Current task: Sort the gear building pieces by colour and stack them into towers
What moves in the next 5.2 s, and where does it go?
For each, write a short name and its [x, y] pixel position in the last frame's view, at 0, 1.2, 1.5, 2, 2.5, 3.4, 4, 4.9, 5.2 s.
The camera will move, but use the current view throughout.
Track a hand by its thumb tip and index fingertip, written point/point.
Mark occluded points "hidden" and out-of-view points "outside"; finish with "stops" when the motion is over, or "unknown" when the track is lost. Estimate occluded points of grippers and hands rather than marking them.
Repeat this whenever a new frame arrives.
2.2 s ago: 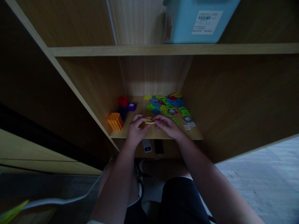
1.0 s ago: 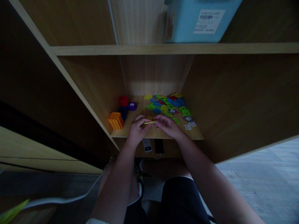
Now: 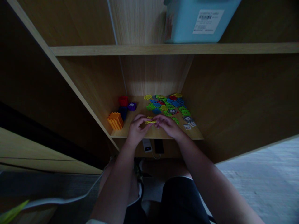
yellow gear piece: [164, 108] [164, 108] [164, 108] [164, 108] [164, 108] [164, 108] [164, 108] [163, 106] [157, 104]
left hand: [151, 123]/[151, 122] [151, 124]/[153, 123] [153, 125]/[151, 117] [146, 125]/[144, 117] [145, 124]/[146, 120] [144, 124]/[146, 121] [143, 122]/[145, 120] [142, 122]/[144, 121] [142, 120]/[143, 116]
right hand: [155, 121]/[152, 121] [153, 125]/[153, 121] [153, 122]/[154, 119] [152, 121]/[152, 119] [152, 123]/[152, 120] [152, 123]/[152, 120] [159, 115]/[157, 115] [163, 114]/[160, 110] [159, 116]/[153, 110]

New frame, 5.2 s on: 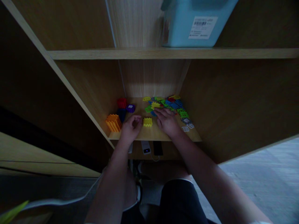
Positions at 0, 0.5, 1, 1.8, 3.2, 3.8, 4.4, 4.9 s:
yellow gear piece: [156, 106] [145, 117] [146, 118] [148, 119] stops
left hand: [140, 122]/[141, 118] [143, 119]/[146, 116] [145, 120]/[147, 118] [145, 122]/[148, 118] [145, 126]/[145, 117] [145, 126]/[145, 117] [145, 121]/[142, 116] [145, 121]/[142, 117]
right hand: [158, 118]/[152, 112] [152, 124]/[145, 120] [151, 123]/[150, 118] [151, 123]/[152, 119] [150, 125]/[151, 121] [150, 125]/[151, 120] [153, 107]/[152, 105] [146, 101]/[147, 98]

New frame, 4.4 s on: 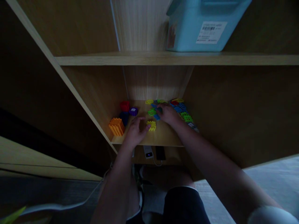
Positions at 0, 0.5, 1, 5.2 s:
yellow gear piece: [149, 101] [147, 102] [146, 98] [162, 128]
right hand: [156, 110]/[155, 109] [148, 104]/[150, 101] [149, 100]/[148, 99] [167, 123]/[166, 122]

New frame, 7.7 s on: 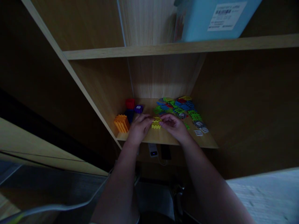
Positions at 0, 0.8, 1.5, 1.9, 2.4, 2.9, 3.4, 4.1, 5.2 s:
yellow gear piece: hidden [169, 124] [169, 124] [169, 124] [169, 124] [169, 124] [171, 121] [161, 120] [160, 118]
left hand: [151, 122]/[155, 120] [156, 128]/[153, 114] [155, 127]/[154, 115] [155, 127]/[155, 115] [155, 127]/[154, 115] [155, 125]/[153, 114] [154, 124]/[153, 115] [157, 123]/[156, 115] [157, 124]/[155, 112]
right hand: [160, 123]/[161, 120] [159, 125]/[160, 123] [160, 126]/[160, 122] [160, 126]/[160, 122] [160, 126]/[160, 122] [169, 120]/[171, 119] [171, 123]/[171, 125] [166, 121]/[166, 124] [162, 122]/[164, 120]

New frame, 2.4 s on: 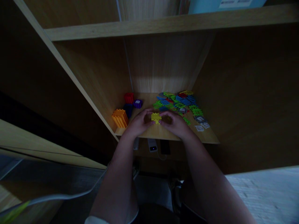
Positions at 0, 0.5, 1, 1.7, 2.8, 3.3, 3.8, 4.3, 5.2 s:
yellow gear piece: [169, 119] [169, 119] [171, 116] [161, 114] [159, 112] [156, 115] stops
right hand: [159, 121]/[159, 117] [169, 116]/[171, 114] [170, 118]/[171, 120] [166, 116]/[166, 119] [162, 117]/[164, 115] [158, 119]/[160, 117] stops

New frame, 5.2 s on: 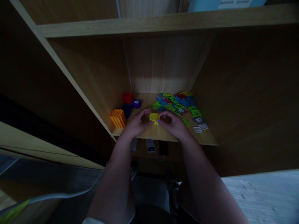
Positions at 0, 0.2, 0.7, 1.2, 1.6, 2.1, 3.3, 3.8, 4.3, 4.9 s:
left hand: [154, 123]/[152, 110] [150, 121]/[151, 109] [148, 122]/[149, 111] [148, 121]/[147, 119] [148, 124]/[148, 120] stops
right hand: [157, 120]/[158, 117] [161, 116]/[160, 115] [164, 119]/[162, 116] [165, 119]/[162, 117] [165, 120]/[162, 118] [164, 120]/[161, 118] [164, 120]/[161, 119] [165, 120]/[161, 119] [164, 122]/[161, 122] [164, 121]/[161, 123]

